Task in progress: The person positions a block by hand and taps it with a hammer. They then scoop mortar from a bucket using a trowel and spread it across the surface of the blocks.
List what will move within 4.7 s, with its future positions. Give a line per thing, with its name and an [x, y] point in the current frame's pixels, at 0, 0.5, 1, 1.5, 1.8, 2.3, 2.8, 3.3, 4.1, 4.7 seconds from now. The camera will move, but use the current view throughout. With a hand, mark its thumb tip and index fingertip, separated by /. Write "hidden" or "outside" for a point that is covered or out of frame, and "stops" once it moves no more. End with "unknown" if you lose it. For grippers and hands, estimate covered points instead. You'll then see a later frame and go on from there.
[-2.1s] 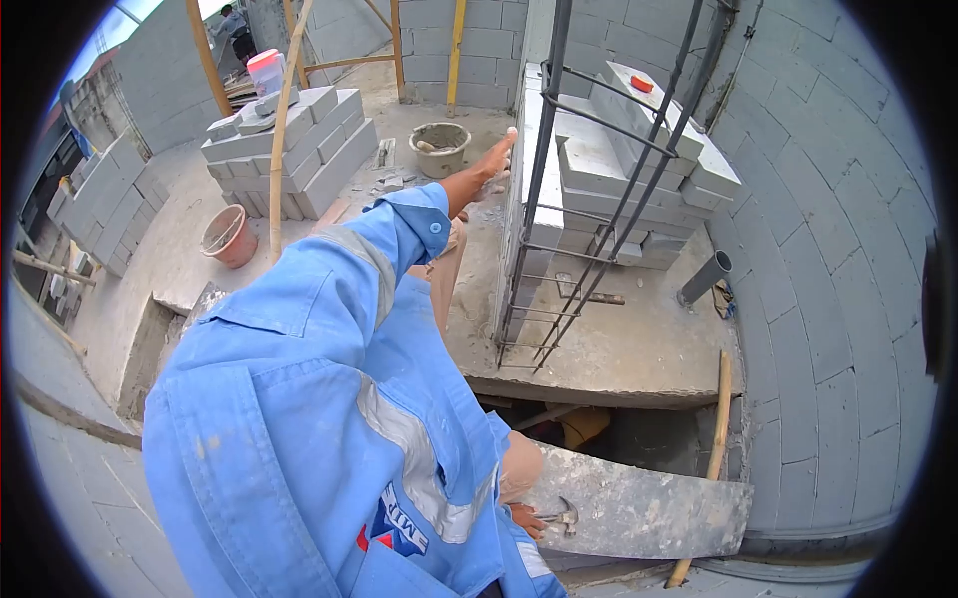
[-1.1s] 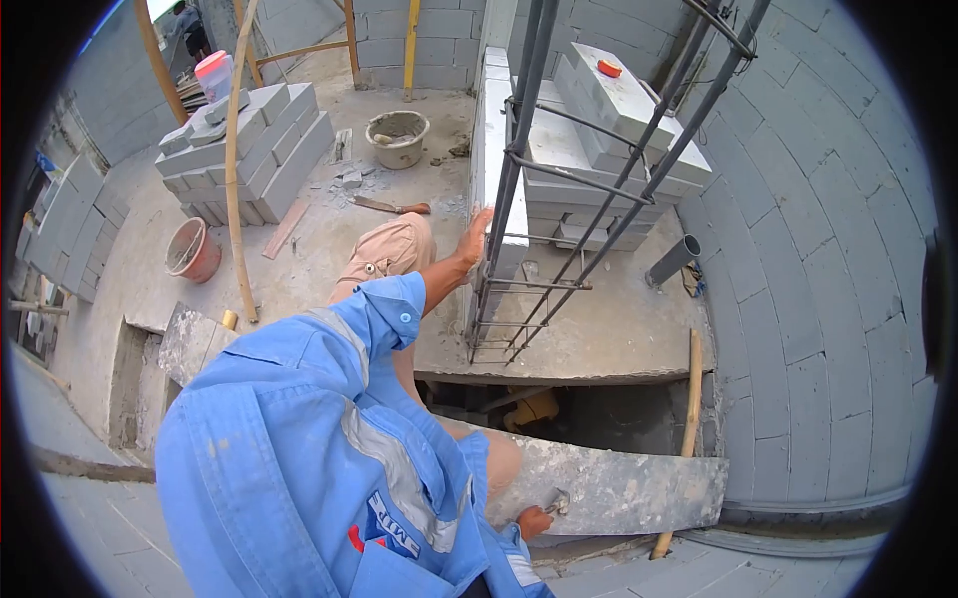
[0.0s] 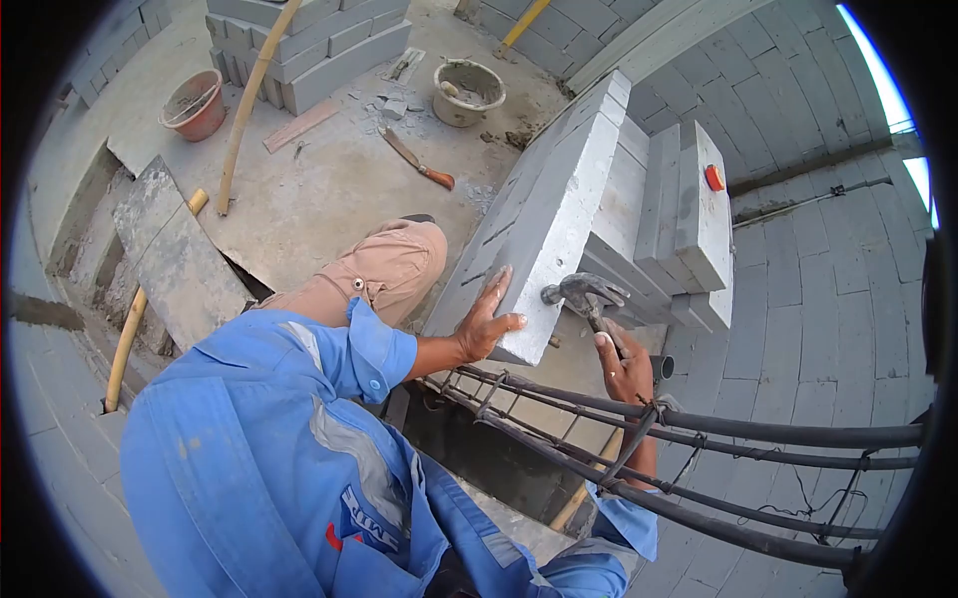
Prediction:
claw hammer: [596, 314] [593, 312] [589, 311] [676, 238] [609, 222] [599, 250] [702, 199] [622, 199] [652, 252] [612, 315]
right hand: [596, 340]/[601, 327] [597, 336]/[599, 328] [600, 335]/[605, 323] [661, 269]/[661, 257] [609, 242]/[610, 245] [592, 268]/[599, 253] [671, 229]/[676, 217] [620, 226]/[628, 226] [637, 286]/[646, 271] [606, 357]/[614, 344]

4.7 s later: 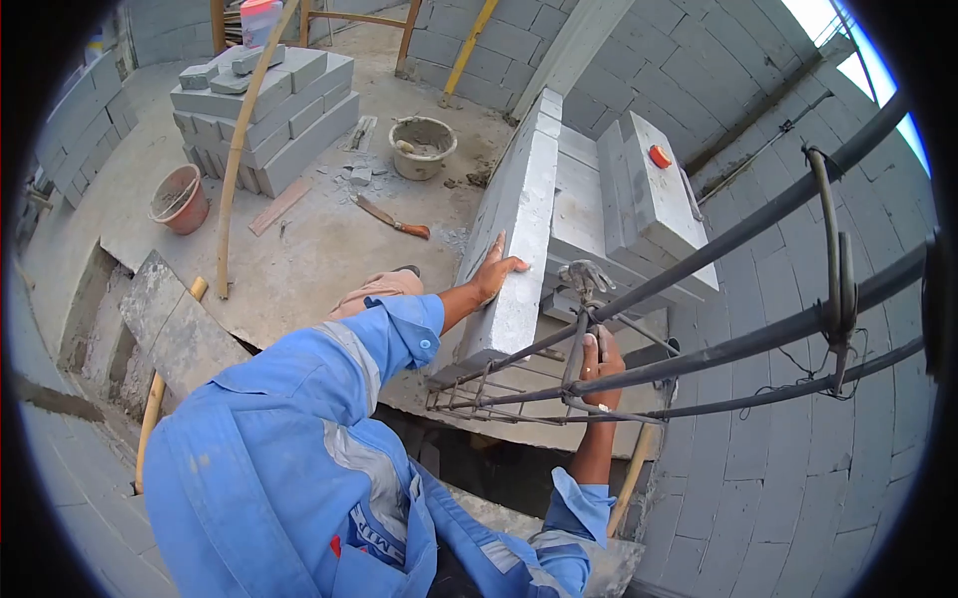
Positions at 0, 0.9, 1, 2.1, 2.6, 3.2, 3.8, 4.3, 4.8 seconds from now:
claw hammer: [585, 299] [576, 427] [538, 460] [520, 134] [528, 105] [533, 109] [529, 107] [568, 150] [561, 141]
long white concrete block: [512, 269] [513, 279] [510, 268] [532, 191] hidden hidden hidden [539, 172] [537, 191]
left hand: [521, 263]/[501, 236] [510, 261]/[510, 250] [513, 262]/[503, 241] [552, 154]/[520, 150] unknown
right hand: [589, 337]/[596, 326] [545, 443]/[543, 446] [510, 467]/[508, 472] [515, 140]/[530, 138] [534, 110]/[535, 108] [539, 116]/[541, 112] [536, 110]/[541, 111] [557, 142]/[560, 154] [571, 145]/[573, 146]

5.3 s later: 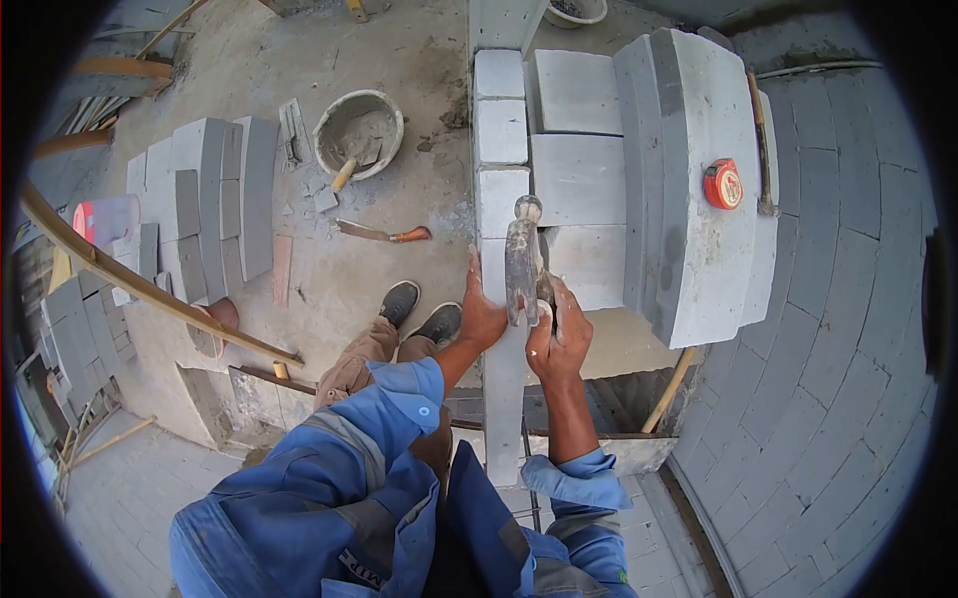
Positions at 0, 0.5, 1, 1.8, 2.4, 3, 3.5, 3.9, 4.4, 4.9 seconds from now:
claw hammer: [527, 277] [542, 243] [531, 214] [552, 275] [531, 300] [544, 379] [489, 462] [481, 452] [461, 460] [404, 439]
long white concrete block: [504, 359] [503, 352] [501, 350] [502, 353] [505, 352] [510, 349] [510, 376] [510, 395] [504, 404] [503, 409]
left hand: [523, 303]/[475, 254] [530, 299]/[493, 225] [529, 295]/[500, 215] [536, 294]/[501, 215] [533, 291]/[491, 213] [536, 299]/[502, 215] [539, 301]/[503, 214] [528, 415]/[558, 399] [529, 421]/[537, 391] [521, 420]/[532, 395]
right hand: [533, 299]/[547, 274] [547, 259]/[552, 255] [539, 241]/[542, 230] [547, 295]/[542, 292] [533, 328]/[536, 323] [525, 395]/[522, 400] [474, 470]/[460, 466] [466, 458]/[456, 454] [447, 470]/[433, 452] [412, 438]/[406, 434]

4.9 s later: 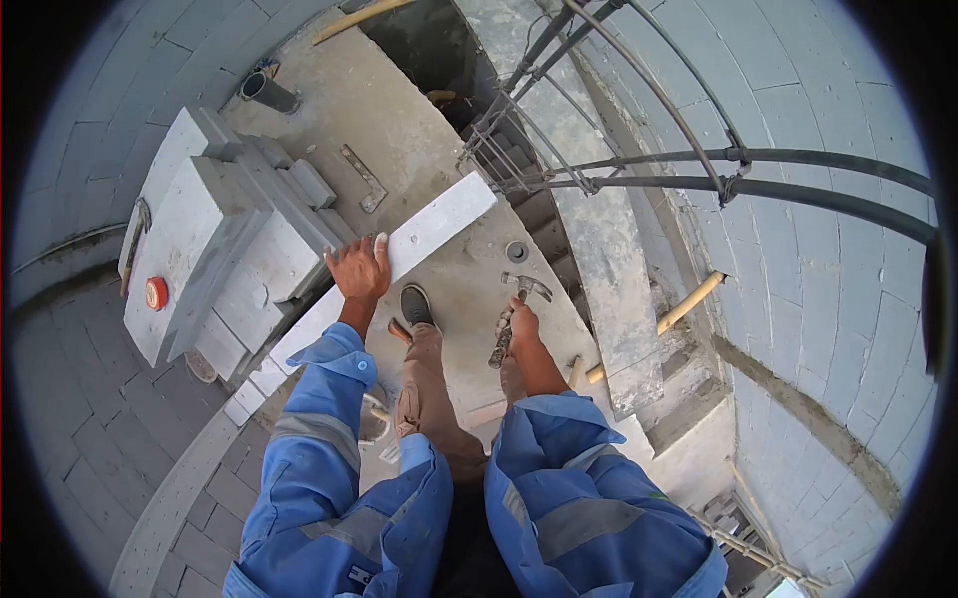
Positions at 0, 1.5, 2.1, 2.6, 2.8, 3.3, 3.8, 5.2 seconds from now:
claw hammer: [516, 303] [502, 263] [483, 319] [471, 283] [463, 276] [469, 277] [420, 261] [462, 294]
long white concrete block: [392, 259] [404, 245] [418, 238] stops
right hand: [512, 295]/[507, 306] [490, 262]/[494, 274] [475, 307]/[474, 315] [468, 269]/[468, 282] [455, 259]/[457, 273] [443, 283]/[446, 284] [412, 299]/[431, 289] [427, 299]/[432, 299]

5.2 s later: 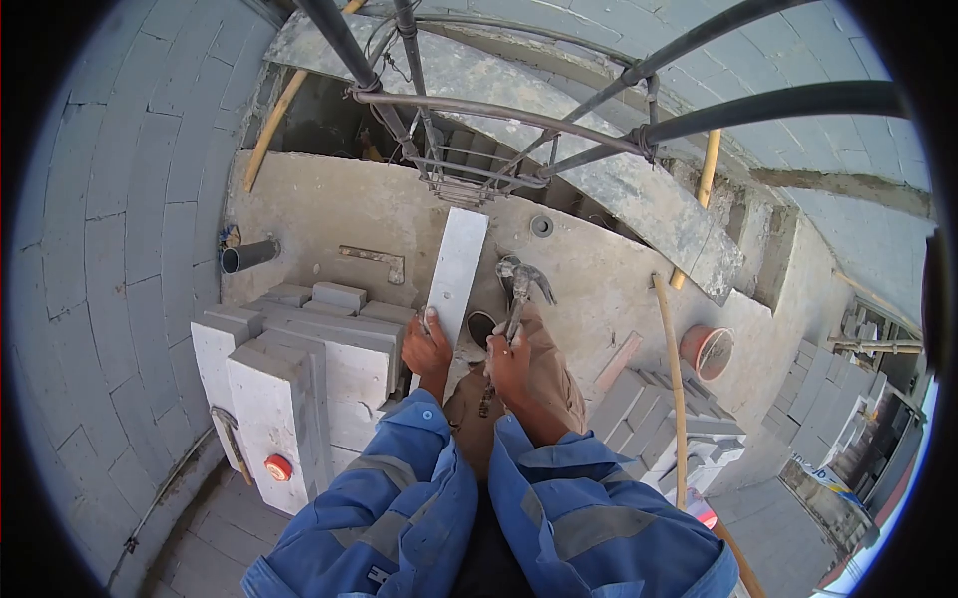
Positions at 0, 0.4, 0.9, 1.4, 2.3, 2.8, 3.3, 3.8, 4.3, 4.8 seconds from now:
claw hammer: [515, 311] [502, 306] [480, 318] [467, 316] [583, 372] [597, 429] [645, 492] stops
long white concrete block: [449, 293] [451, 293] [447, 295] [447, 292] [441, 298] [409, 298] [425, 328] [432, 334] stops
left hand: [431, 312]/[423, 319] [431, 312]/[424, 318] [432, 315]/[424, 316] [432, 316]/[422, 316] [433, 311]/[415, 316] [415, 304]/[400, 294] [435, 342]/[398, 331] [536, 421]/[518, 410] [508, 443]/[511, 443] [538, 447]/[551, 442]
right hand: [490, 335]/[494, 331] [485, 326]/[491, 331] [487, 342]/[495, 323] [475, 340]/[490, 329] [571, 375]/[574, 391] [594, 441]/[595, 445] [640, 500]/[641, 503] [623, 460]/[623, 460] [653, 389]/[657, 387] [544, 363]/[548, 356]

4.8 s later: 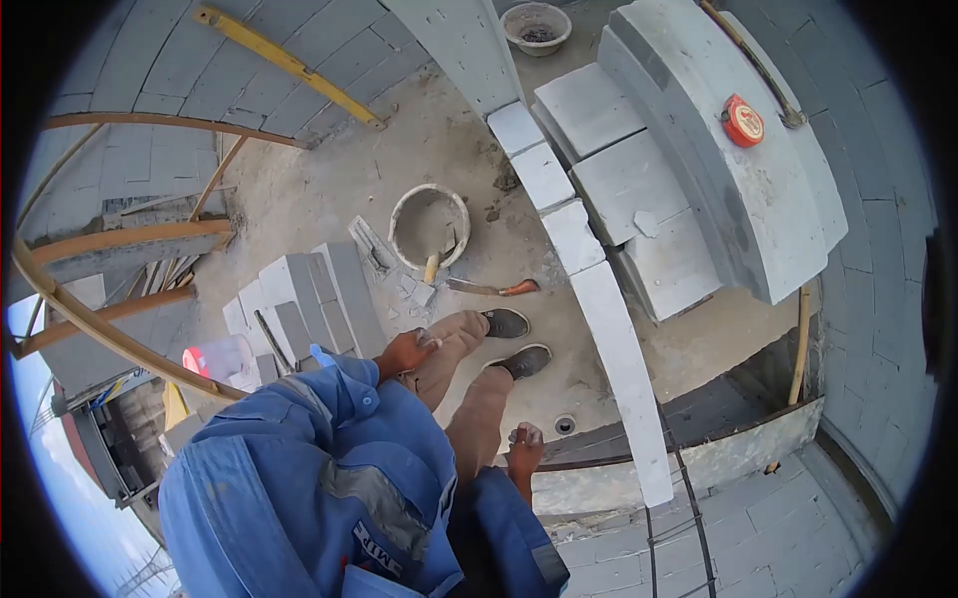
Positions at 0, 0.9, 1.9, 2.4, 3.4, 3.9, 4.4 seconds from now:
mortar trowel with wooden handle: [437, 257] [386, 229] [473, 259] [449, 270] [603, 483] [598, 495] [593, 456]
long white concrete block: [626, 377] [626, 377] [626, 377] [626, 377] [635, 396] stops
left hand: [440, 345]/[425, 342] [423, 272]/[432, 275] [383, 247]/[387, 252] [378, 267]/[380, 274] [655, 419]/[670, 399] [656, 415]/[658, 395] [658, 419]/[657, 398]
right hand: [520, 425]/[518, 427] [416, 249]/[425, 255] [511, 298]/[512, 280] [468, 305]/[473, 319] [583, 443]/[578, 443] [556, 459]/[556, 459] [570, 421]/[566, 422]

